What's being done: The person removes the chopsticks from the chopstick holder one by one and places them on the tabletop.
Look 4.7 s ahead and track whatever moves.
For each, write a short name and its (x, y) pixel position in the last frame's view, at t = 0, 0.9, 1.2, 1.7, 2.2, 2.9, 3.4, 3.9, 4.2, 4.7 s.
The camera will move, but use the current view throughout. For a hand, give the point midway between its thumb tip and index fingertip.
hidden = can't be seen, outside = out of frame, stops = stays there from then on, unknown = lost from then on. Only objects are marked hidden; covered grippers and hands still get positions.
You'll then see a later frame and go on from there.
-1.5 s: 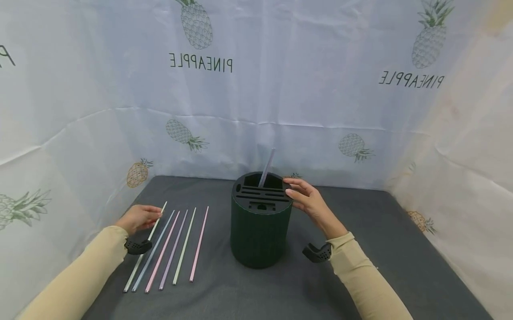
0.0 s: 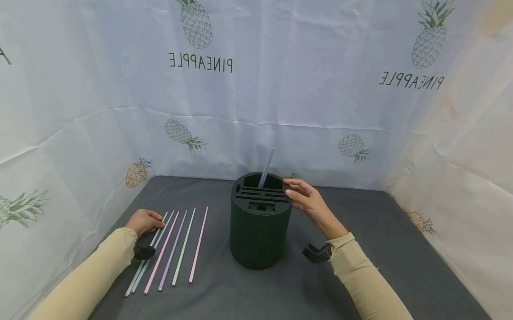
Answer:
light blue chopstick: (261, 182) (261, 182) (261, 182) (261, 182) (261, 182) (256, 169) (191, 124) (145, 195) (137, 227) (136, 246)
left hand: (159, 227) (176, 158) (214, 136) (263, 161) (266, 168) (256, 148) (177, 92) (152, 164) (148, 199) (149, 221)

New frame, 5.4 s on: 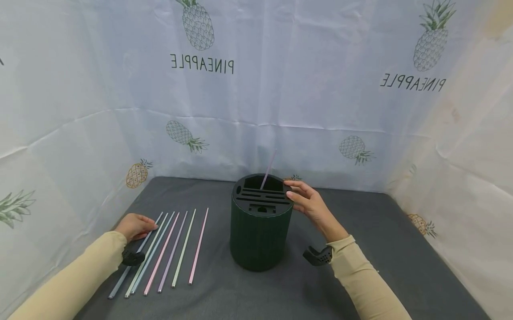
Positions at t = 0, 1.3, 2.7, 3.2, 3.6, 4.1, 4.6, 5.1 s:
light purple chopstick: (263, 185) (263, 185) (263, 185) (264, 184) (264, 184) (261, 162) (196, 123) (149, 173)
left hand: (152, 231) (151, 229) (263, 142) (273, 158) (272, 166) (262, 138) (192, 80) (155, 138)

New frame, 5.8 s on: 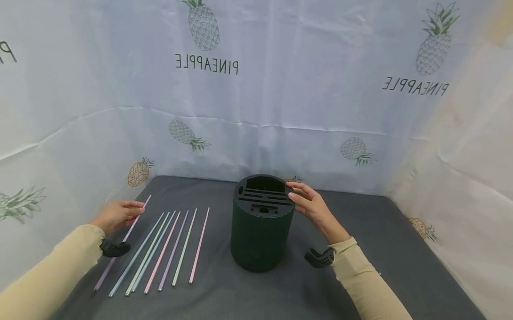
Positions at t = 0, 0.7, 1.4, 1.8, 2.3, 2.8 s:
light purple chopstick: (124, 241) (125, 254) (127, 256) (128, 256) (129, 257) hidden
left hand: (142, 211) (144, 224) (146, 230) stops

